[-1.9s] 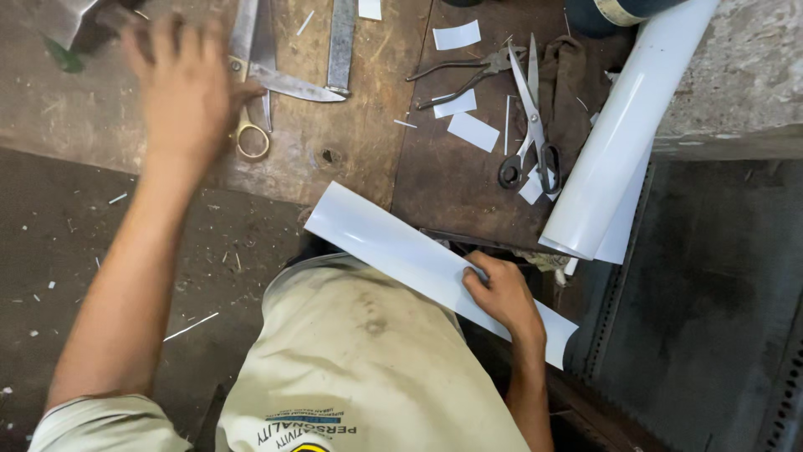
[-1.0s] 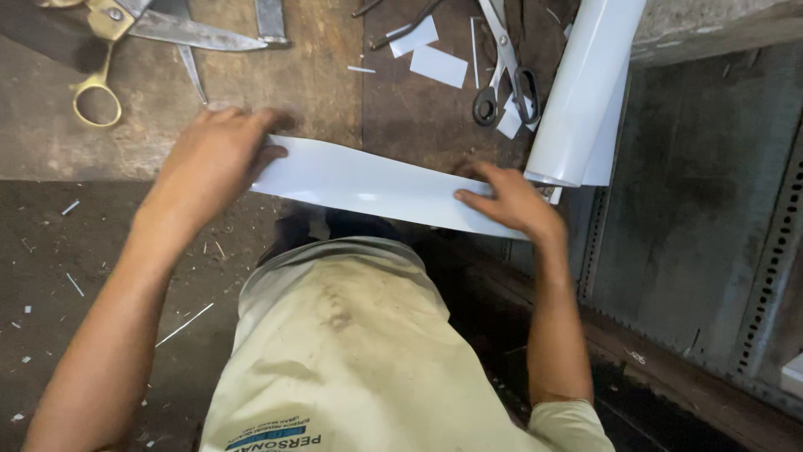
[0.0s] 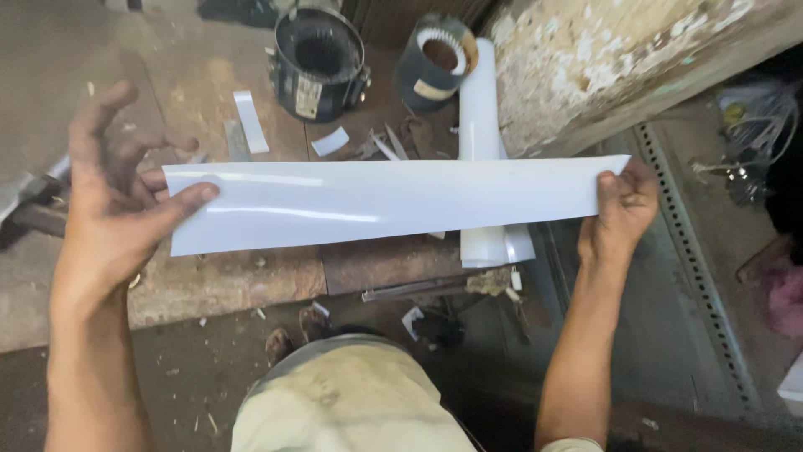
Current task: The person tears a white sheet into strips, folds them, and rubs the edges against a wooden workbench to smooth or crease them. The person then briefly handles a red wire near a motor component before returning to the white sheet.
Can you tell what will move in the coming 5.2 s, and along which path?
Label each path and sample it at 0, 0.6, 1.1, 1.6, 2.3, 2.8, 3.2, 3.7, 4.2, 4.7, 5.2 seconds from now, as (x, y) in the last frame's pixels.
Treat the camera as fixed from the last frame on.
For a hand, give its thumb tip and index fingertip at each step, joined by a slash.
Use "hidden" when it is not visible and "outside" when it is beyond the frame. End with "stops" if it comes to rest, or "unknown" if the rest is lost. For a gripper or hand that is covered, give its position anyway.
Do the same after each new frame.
long white sheet strip: (395, 198) (427, 97) (335, 191) (329, 285) (365, 248) (370, 244) (376, 251) (373, 311) (399, 293) (396, 253) (416, 249)
left hand: (204, 195)/(125, 97) (213, 151)/(185, 72) (329, 248)/(316, 202) (288, 295)/(286, 264) (323, 233)/(300, 211) (334, 235)/(309, 213) (268, 262)/(254, 247) (291, 318)/(288, 306) (305, 312)/(284, 274) (304, 262)/(300, 237) (318, 273)/(313, 258)
right hand: (600, 172)/(623, 163) (579, 166)/(632, 133) (335, 281)/(333, 221) (339, 271)/(339, 235) (381, 201)/(382, 190) (382, 199)/(385, 196) (523, 233)/(497, 227) (440, 300)/(437, 263) (416, 276)/(414, 269) (374, 243)/(370, 220) (342, 267)/(337, 256)

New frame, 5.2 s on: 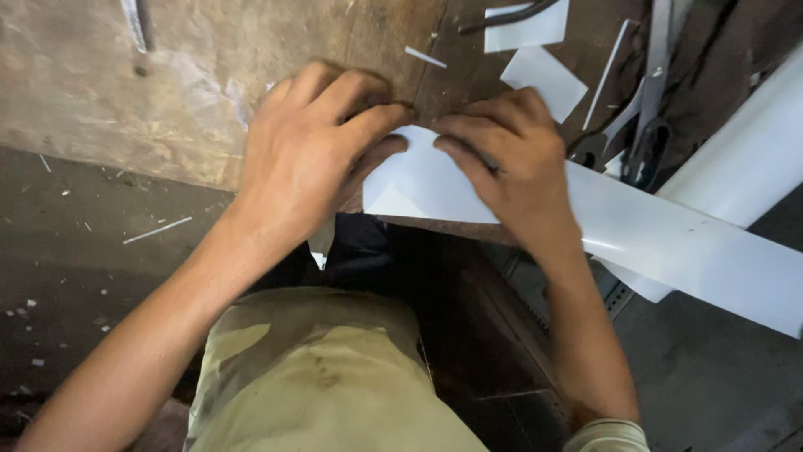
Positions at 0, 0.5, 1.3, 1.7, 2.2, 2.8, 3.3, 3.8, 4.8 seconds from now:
long white sheet strip: (596, 213) (619, 211) (600, 175) (613, 192) (622, 196) (635, 197) (654, 202) (654, 206) (640, 206)
left hand: (400, 147)/(403, 115) (416, 119)/(431, 106) (407, 132)/(422, 109) (392, 132)/(412, 97) (391, 134)/(398, 102) (405, 146)/(431, 119) (419, 144)/(431, 117) (423, 151)/(437, 130) (438, 152)/(461, 127)
right hand: (438, 145)/(444, 123) (466, 135)/(467, 119) (466, 143)/(454, 132) (475, 140)/(452, 127) (465, 147)/(454, 118) (488, 146)/(481, 130) (489, 144)/(485, 132) (500, 135)/(493, 135) (487, 148)/(490, 140)

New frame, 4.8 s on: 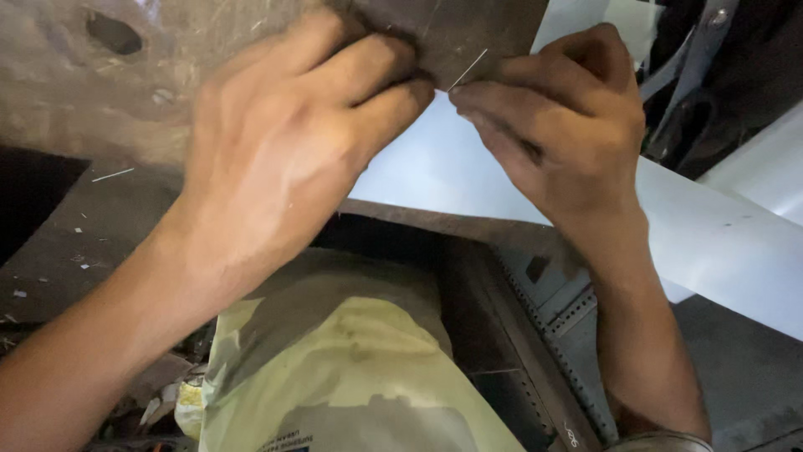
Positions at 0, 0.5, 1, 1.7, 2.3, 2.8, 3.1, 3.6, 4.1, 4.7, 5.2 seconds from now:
long white sheet strip: (665, 220) (668, 229) (662, 226) (508, 182) (473, 173) (465, 176) (469, 172) (449, 177) (439, 171) (461, 190) (428, 180)
left hand: (386, 117)/(422, 81) (375, 122)/(403, 81) (375, 129)/(390, 109) (399, 129)/(406, 117) (390, 137)/(414, 98) (395, 146)/(406, 119) (392, 144)/(412, 108) (393, 151)/(421, 108) (374, 146)/(407, 93) (390, 154)/(411, 129) (397, 147)/(433, 107)
right hand: (470, 110)/(472, 101) (476, 116)/(474, 93) (479, 119)/(460, 110) (490, 119)/(479, 117) (490, 127)/(478, 110) (483, 120)/(473, 122) (487, 123)/(472, 119) (478, 129)/(473, 124) (486, 137)/(486, 122) (485, 130)/(479, 134) (483, 137)/(481, 123)

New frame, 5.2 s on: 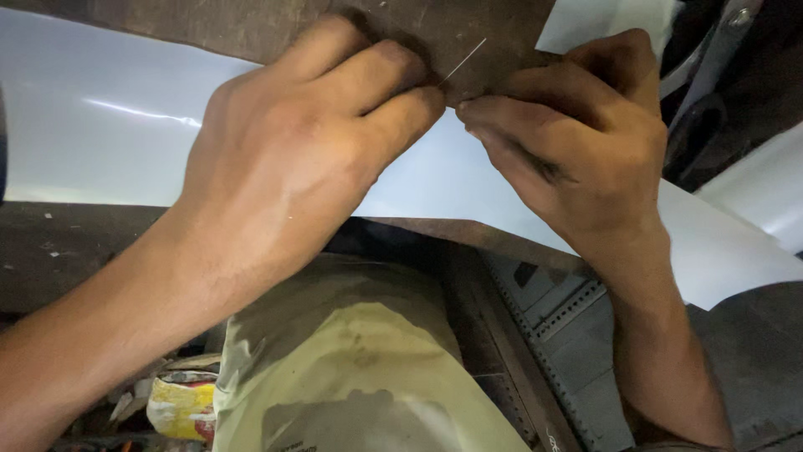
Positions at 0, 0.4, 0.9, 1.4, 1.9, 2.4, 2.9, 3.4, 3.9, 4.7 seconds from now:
long white sheet strip: (427, 173) (438, 185) (412, 183) (406, 178) (409, 186) (401, 189) (194, 125) (190, 123) (177, 115) (223, 122)
left hand: (396, 136)/(435, 94) (388, 144)/(415, 113) (382, 151)/(419, 115) (368, 147)/(403, 97) (386, 145)/(420, 104) (392, 142)/(436, 93) (404, 146)/(433, 107) (401, 146)/(434, 113) (397, 152)/(435, 107) (413, 161)/(443, 130)
right hand: (485, 130)/(484, 115) (484, 130)/(471, 130) (474, 134)/(473, 126) (472, 132)/(464, 113) (471, 128)/(464, 127) (482, 140)/(482, 123) (486, 139)/(480, 131) (480, 141)/(478, 133) (487, 140)/(490, 126) (493, 156)/(484, 144)

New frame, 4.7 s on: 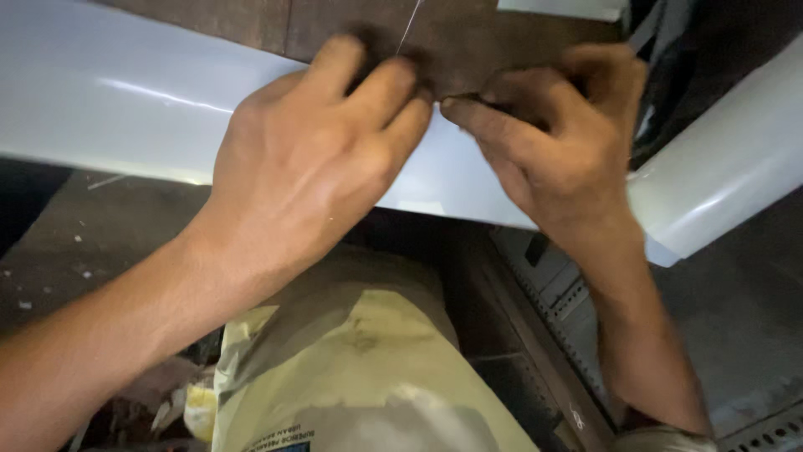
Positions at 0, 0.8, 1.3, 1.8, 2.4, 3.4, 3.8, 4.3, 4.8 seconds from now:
long white sheet strip: (188, 110) (179, 104) (189, 108) (220, 101) (227, 105) (227, 109) (233, 82) (244, 106) (254, 98)
left hand: (380, 133)/(406, 98) (383, 127)/(402, 100) (381, 130)/(401, 107) (410, 131)/(443, 99) (410, 143)/(448, 106) (412, 136)/(450, 103) (419, 131)/(455, 93) (421, 148)/(454, 121) (446, 148)/(477, 121)
right hand: (467, 124)/(454, 111) (462, 131)/(456, 118) (461, 123)/(457, 118) (478, 140)/(478, 125) (479, 145)/(483, 131) (484, 141)/(482, 131) (491, 137)/(499, 126) (498, 157)/(491, 142) (495, 149)/(503, 137)

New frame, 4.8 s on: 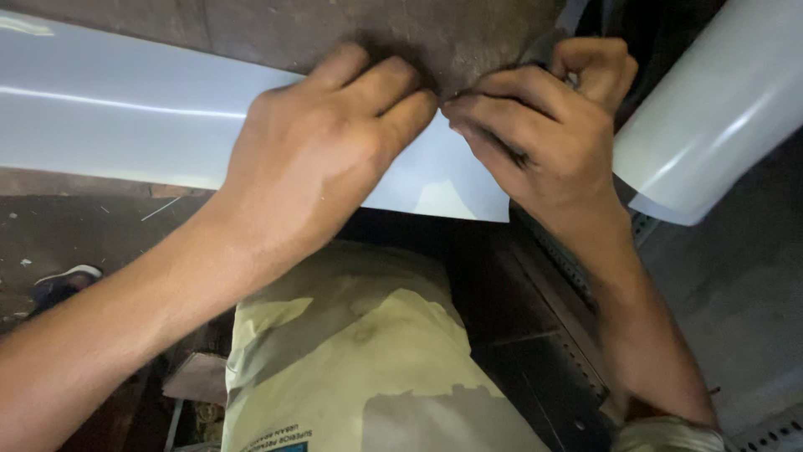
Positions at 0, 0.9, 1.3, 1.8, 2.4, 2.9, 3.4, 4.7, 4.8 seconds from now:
long white sheet strip: (188, 119) (158, 150) (174, 154) (175, 144) (108, 119) (102, 110) (117, 117) (125, 119) (128, 119)
left hand: (392, 135)/(419, 101) (366, 131)/(396, 92) (358, 141)/(387, 114) (382, 145)/(415, 106) (314, 123)/(345, 77) (330, 109)/(351, 71) (350, 104)/(385, 57) (370, 119)/(397, 90) (371, 121)/(398, 92)
right hand: (462, 125)/(466, 111) (450, 127)/(446, 113) (456, 138)/(447, 130) (463, 131)/(458, 123) (433, 115)/(430, 93) (440, 100)/(426, 87) (443, 105)/(433, 81) (456, 103)/(452, 93) (455, 109)/(453, 97)

